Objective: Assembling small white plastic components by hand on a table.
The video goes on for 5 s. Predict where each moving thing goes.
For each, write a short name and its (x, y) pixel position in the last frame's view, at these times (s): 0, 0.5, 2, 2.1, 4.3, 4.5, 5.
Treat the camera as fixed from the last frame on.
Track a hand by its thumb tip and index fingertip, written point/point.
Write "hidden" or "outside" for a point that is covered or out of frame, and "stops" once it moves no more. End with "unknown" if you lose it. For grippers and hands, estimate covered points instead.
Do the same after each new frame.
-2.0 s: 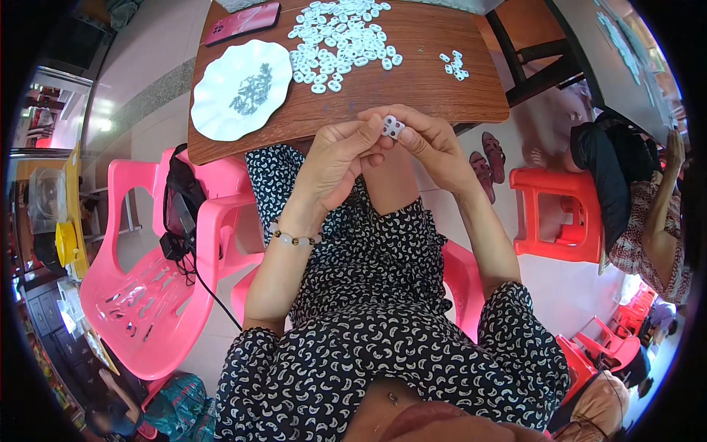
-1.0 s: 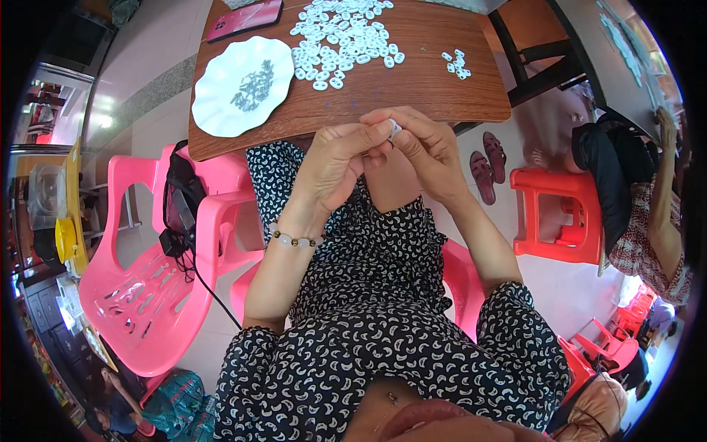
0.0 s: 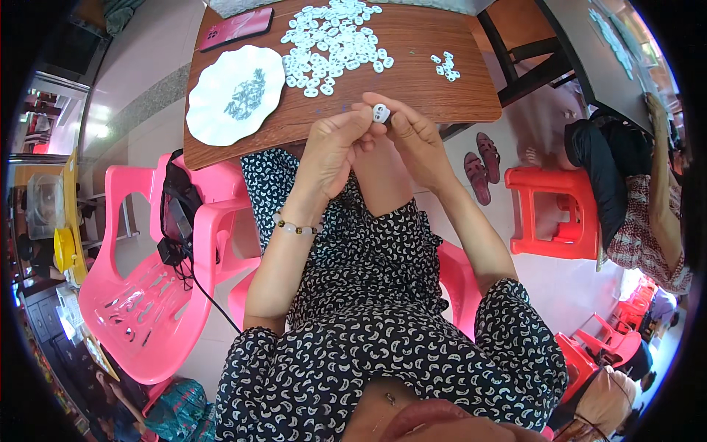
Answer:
white oval plastic assembly: (380, 113) (381, 117) (380, 119) (380, 119) (372, 122) (375, 117) (347, 97)
left hand: (367, 112)/(381, 123) (368, 113)/(380, 125) (367, 117)/(379, 124) (367, 118)/(380, 124) (363, 118)/(372, 137) (364, 114)/(373, 130) (342, 96)/(350, 109)
right hand: (395, 116)/(369, 99) (395, 116)/(366, 106) (393, 116)/(365, 110) (393, 117)/(365, 111) (384, 118)/(361, 116) (388, 115)/(364, 110) (579, 293)/(579, 250)

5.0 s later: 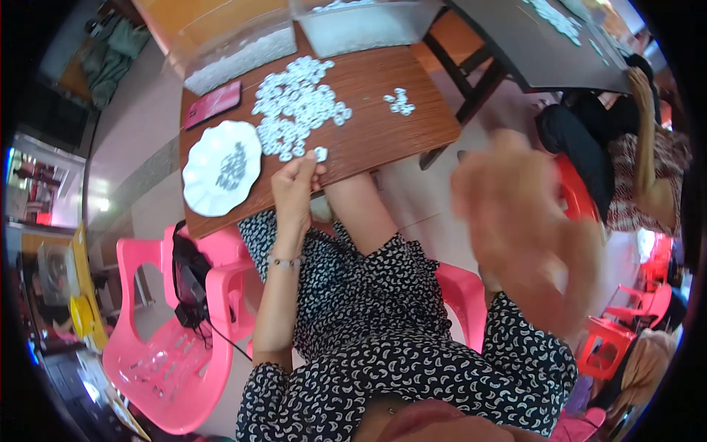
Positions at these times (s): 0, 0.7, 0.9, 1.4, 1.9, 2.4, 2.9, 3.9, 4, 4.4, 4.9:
white oval plastic assembly: (320, 154) (324, 152) (323, 153) (337, 144) hidden hidden hidden hidden hidden hidden hidden
left hand: (315, 153)/(325, 163) (316, 153)/(326, 158) (315, 153)/(326, 159) (327, 143)/(338, 149) (327, 142)/(339, 151) (336, 149)/(342, 163) (335, 150)/(341, 165) (335, 149)/(341, 163) (334, 149)/(341, 163) (333, 148)/(338, 162) (328, 145)/(338, 152)
right hand: (512, 282)/(512, 243) outside outside (342, 150)/(343, 137) (338, 139)/(344, 137) outside (324, 83)/(319, 81) (317, 87)/(321, 86) (320, 91)/(323, 91) (340, 116)/(347, 115) (355, 121)/(353, 121)

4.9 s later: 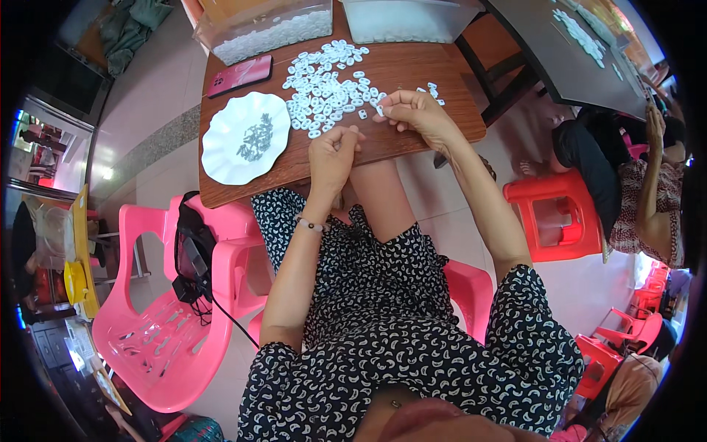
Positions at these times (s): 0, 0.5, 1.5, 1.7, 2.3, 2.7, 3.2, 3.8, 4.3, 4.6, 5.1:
small white plastic insert: (380, 109) (390, 136) (385, 142) (388, 149) hidden hidden hidden hidden hidden hidden hidden
left hand: (355, 128)/(363, 137) (382, 134)/(386, 140) (382, 143)/(389, 152) (382, 144)/(390, 157) (384, 144)/(399, 153) (303, 117)/(306, 118) (247, 131)/(242, 135) (276, 118)/(279, 116) (392, 142)/(389, 133) (394, 145)/(391, 138) (394, 153)/(398, 161)
right hand: (385, 108)/(381, 109) (398, 139)/(390, 129) (393, 142)/(383, 140) (393, 146)/(382, 142) (399, 146)/(393, 140) (413, 138)/(410, 143) (400, 145)/(399, 150) (398, 143)/(397, 145) (399, 153)/(393, 146) (400, 154)/(397, 152) (404, 155)/(402, 152)

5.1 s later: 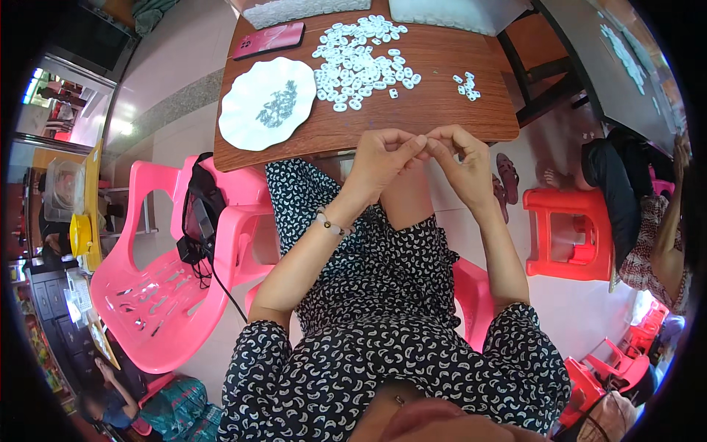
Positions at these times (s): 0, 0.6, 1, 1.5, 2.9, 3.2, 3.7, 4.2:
left hand: (422, 139)/(424, 148) (418, 140)/(420, 145) (419, 143)/(421, 146) (420, 143)/(420, 146) (416, 148)/(415, 151) (407, 136)/(416, 149) (413, 143)/(415, 147) (415, 143)/(417, 146)

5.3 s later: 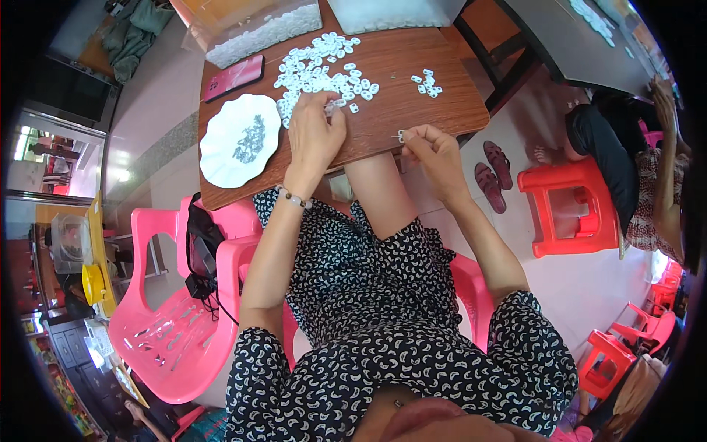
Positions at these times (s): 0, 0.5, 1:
left hand: (334, 109)/(333, 100) (338, 84)/(333, 74) (353, 93)/(344, 82)

